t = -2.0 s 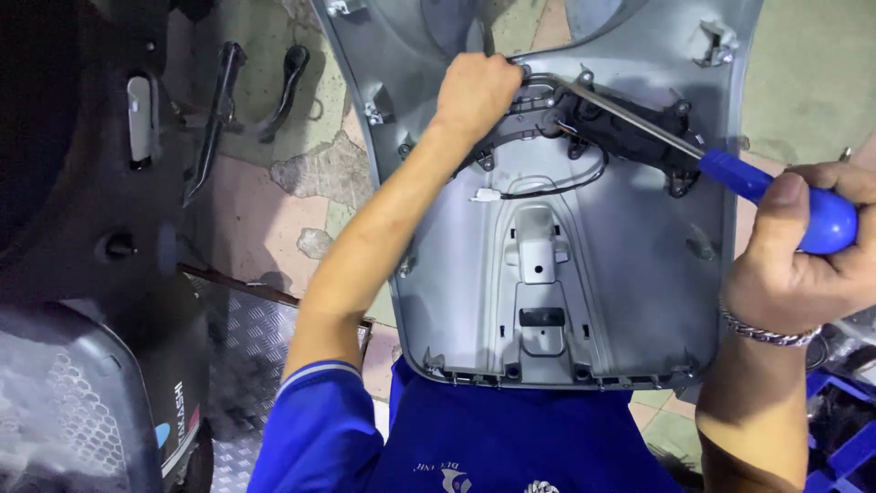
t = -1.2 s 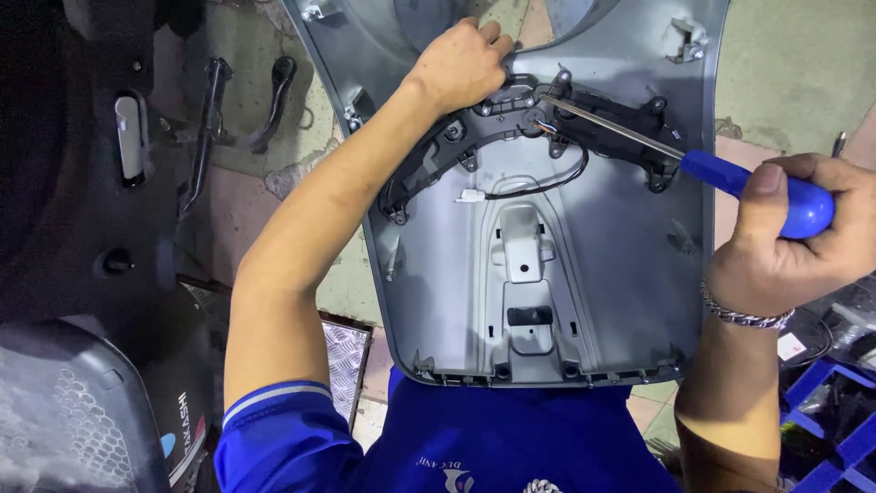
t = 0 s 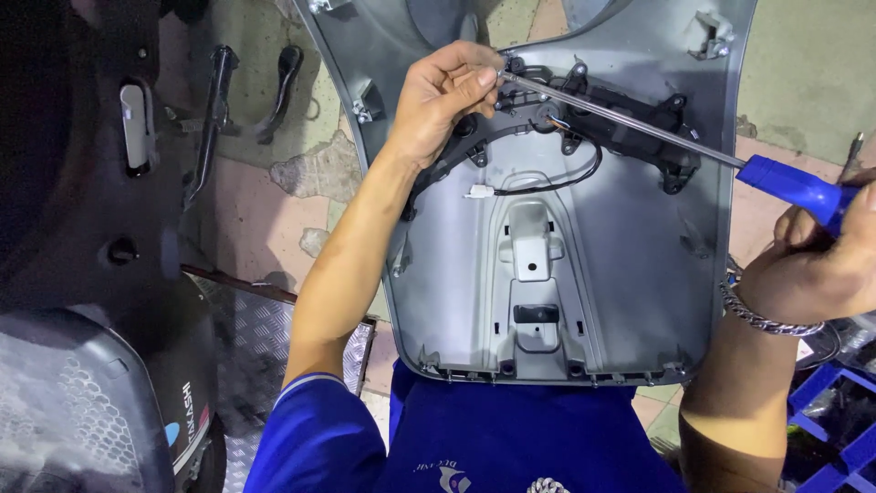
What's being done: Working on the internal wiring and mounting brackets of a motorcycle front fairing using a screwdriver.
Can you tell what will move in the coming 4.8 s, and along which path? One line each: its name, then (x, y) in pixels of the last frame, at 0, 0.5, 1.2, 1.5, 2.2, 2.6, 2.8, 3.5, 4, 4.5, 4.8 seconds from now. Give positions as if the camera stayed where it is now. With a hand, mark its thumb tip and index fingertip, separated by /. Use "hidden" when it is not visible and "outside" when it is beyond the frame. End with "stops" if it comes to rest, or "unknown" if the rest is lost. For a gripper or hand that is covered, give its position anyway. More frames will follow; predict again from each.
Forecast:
blue-handled screwdriver: (745, 167) (745, 168) (711, 128) (598, 108) (549, 113) (541, 65) (549, 69) (532, 139) (492, 151) hidden hidden
gray front fairing with black light housing: (547, 186) (547, 186) (547, 186) (544, 186) (544, 188) (552, 196) (556, 196) (545, 207) (540, 195) (536, 205) (539, 197)
small silver screw: (500, 74) (498, 74) (514, 61) (517, 68) hidden hidden hidden hidden hidden hidden hidden
left hand: (493, 75)/(502, 65) (490, 77)/(498, 67) (510, 62)/(513, 57) (511, 70)/(519, 65) (527, 84)/(532, 61) (519, 74)/(516, 78) (530, 79)/(533, 68) (521, 96)/(531, 90) (509, 111)/(511, 84) (497, 101)/(486, 105) (514, 105)/(528, 79)
right hand: (866, 195)/(830, 201) (867, 193)/(831, 213) (834, 149)/(808, 135) (599, 119)/(631, 119) (511, 123)/(563, 98) (529, 77)/(532, 67) (540, 64)/(550, 84) (585, 127)/(555, 153) (520, 148)/(479, 152) (502, 147)/(519, 154) (499, 145)/(487, 145)

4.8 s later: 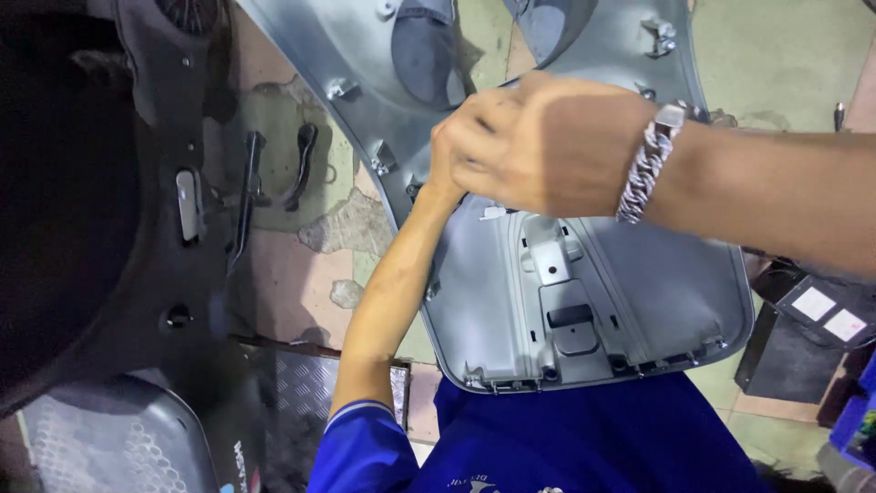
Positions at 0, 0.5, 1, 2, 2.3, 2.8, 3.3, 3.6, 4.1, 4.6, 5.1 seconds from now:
blue-handled screwdriver: hidden hidden hidden hidden hidden hidden (503, 168) (540, 87) (566, 98) (722, 134) (690, 163)
left hand: (504, 129)/(512, 106) (530, 124)/(539, 101) (487, 184)/(493, 165) (502, 125)/(500, 110) (495, 124)/(491, 111) (489, 128)/(478, 133) (481, 126)/(481, 124) (474, 116)/(482, 120) (483, 113)/(482, 115) (472, 147)/(463, 147) (469, 178)/(479, 164)
right hand: (494, 151)/(484, 153) (507, 171)/(522, 152) (515, 169)/(522, 166) (536, 153)/(520, 152) (520, 156)/(519, 156) (529, 165)/(518, 156) (518, 184)/(505, 159) (506, 110)/(560, 72) (520, 101)/(539, 101) (735, 120)/(722, 132) (709, 149)/(681, 175)

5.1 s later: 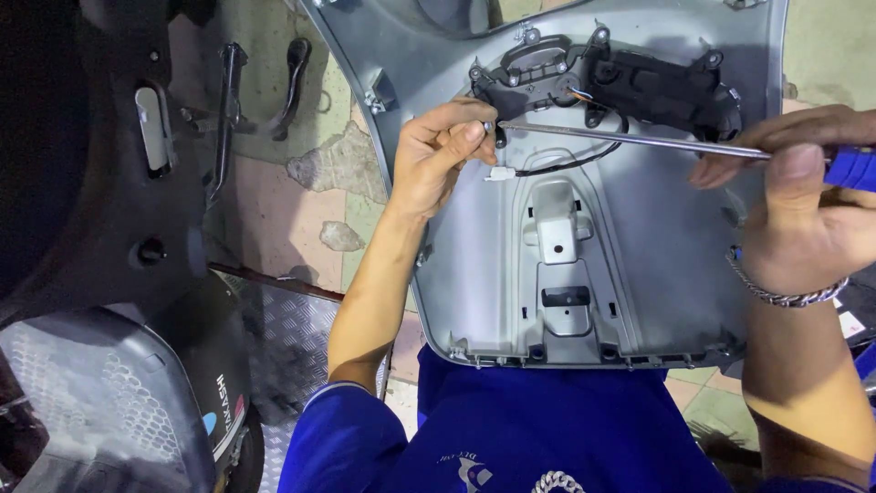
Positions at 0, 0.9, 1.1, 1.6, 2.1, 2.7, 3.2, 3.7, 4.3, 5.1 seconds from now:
blue-handled screwdriver: (760, 155) (747, 167) (739, 169) (674, 153) (518, 223) (490, 259) (488, 252) (489, 252) (489, 266) (478, 261)
small silver screw: (489, 126) (495, 131) (491, 126) (505, 133) (501, 140) stops
left hand: (479, 131)/(493, 114) (486, 129)/(497, 118) (483, 128)/(489, 114) (504, 136)/(514, 119) (479, 157)/(503, 126) (493, 234)/(509, 203) (484, 224)/(504, 192) (485, 237)/(508, 183) (495, 354)/(503, 312) (469, 297)/(475, 281)
right hand: (795, 142)/(739, 165) (753, 161)/(782, 149) (737, 163)/(767, 156) (612, 145)/(626, 135) (494, 212)/(520, 207) (498, 235)/(485, 237) (497, 236)/(482, 236) (494, 237)/(484, 241) (510, 263)/(493, 209) (513, 311)/(517, 256)

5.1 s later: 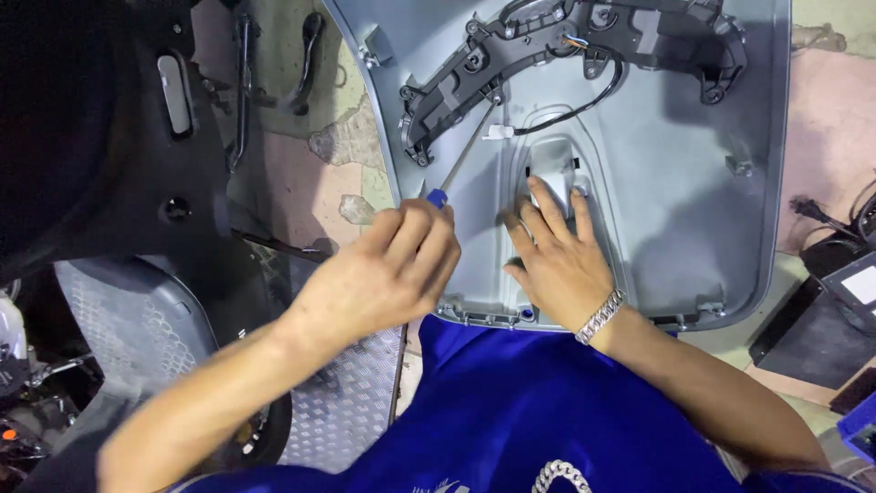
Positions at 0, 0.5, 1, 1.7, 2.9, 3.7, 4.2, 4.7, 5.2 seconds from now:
blue-handled screwdriver: (438, 196) (433, 186) (426, 182) (440, 181) (507, 259) (602, 292) (566, 295) (715, 253) (806, 279)
gray front fairing with black light housing: (558, 116) (554, 113) (555, 110) (559, 104) (546, 107) (557, 115) (568, 92) (575, 97) (575, 97)
left hand: (428, 230)/(436, 216) (409, 230)/(418, 215) (441, 215)/(415, 191) (443, 213)/(432, 210) (510, 316)/(493, 312) outside outside (496, 41)/(495, 23) (497, 107)/(509, 92)
right hand: (502, 269)/(505, 212) (507, 268)/(507, 217) (506, 270)/(507, 218) (511, 262)/(511, 212) (540, 206)/(594, 154) (555, 200)/(532, 191) (522, 216)/(509, 185) (590, 198)/(603, 184) (668, 189)/(674, 173)

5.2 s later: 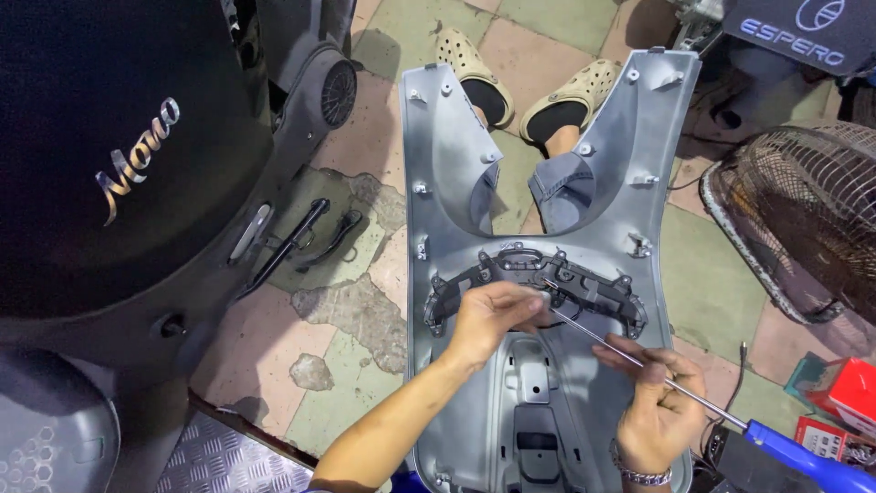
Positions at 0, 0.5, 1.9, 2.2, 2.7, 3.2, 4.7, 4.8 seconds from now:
blue-handled screwdriver: (732, 419) (724, 418) (631, 417) (630, 395) (626, 382) (613, 373) (592, 370) (579, 367)
left hand: (539, 304)/(543, 298) (536, 311)/(540, 308) (580, 321)/(577, 312) (572, 314)/(572, 310) (565, 315)/(580, 313) (566, 321)/(577, 322) (577, 317)/(584, 320) (573, 317)/(580, 322)
right hand: (656, 364)/(651, 359) (641, 361)/(633, 360) (582, 341)/(575, 330) (578, 325)/(570, 316) (581, 326)/(570, 309) (565, 320)/(570, 301) (583, 452)/(585, 388) outside/(574, 404)

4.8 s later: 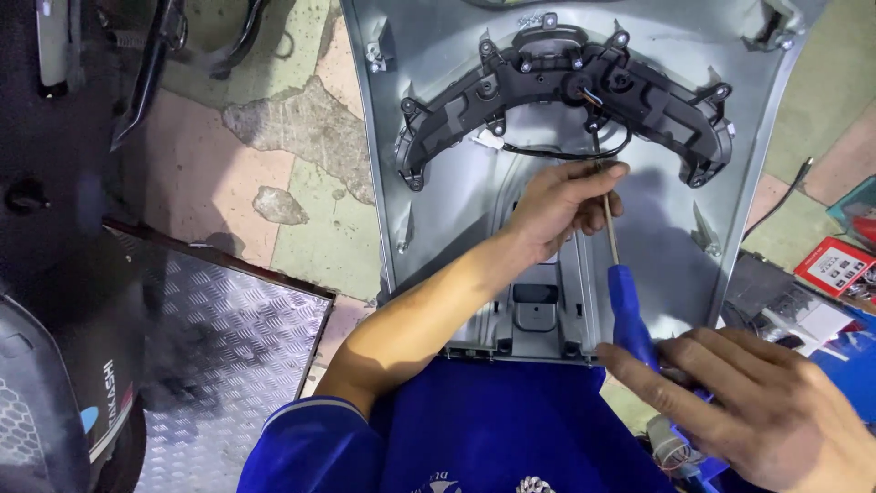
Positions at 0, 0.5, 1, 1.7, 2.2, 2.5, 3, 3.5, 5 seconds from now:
blue-handled screwdriver: (617, 270) (650, 265) (618, 268) (638, 249) (626, 253) (651, 253) (657, 257) (635, 249) (620, 264)
left hand: (620, 176)/(626, 177) (630, 171)/(633, 175) (618, 172)/(620, 174) (622, 162)/(627, 158) (617, 164)/(622, 158) (625, 165)/(621, 168) (622, 164)/(623, 167) (611, 161)/(616, 151) (622, 179)/(622, 190)
right hand: outside/(604, 345) (672, 350)/(629, 315) (628, 390)/(596, 338) (628, 354)/(696, 311) (630, 395)/(650, 305) (684, 354)/(652, 286) (680, 350)/(680, 258) (629, 350)/(697, 325) (634, 399)/(609, 330)

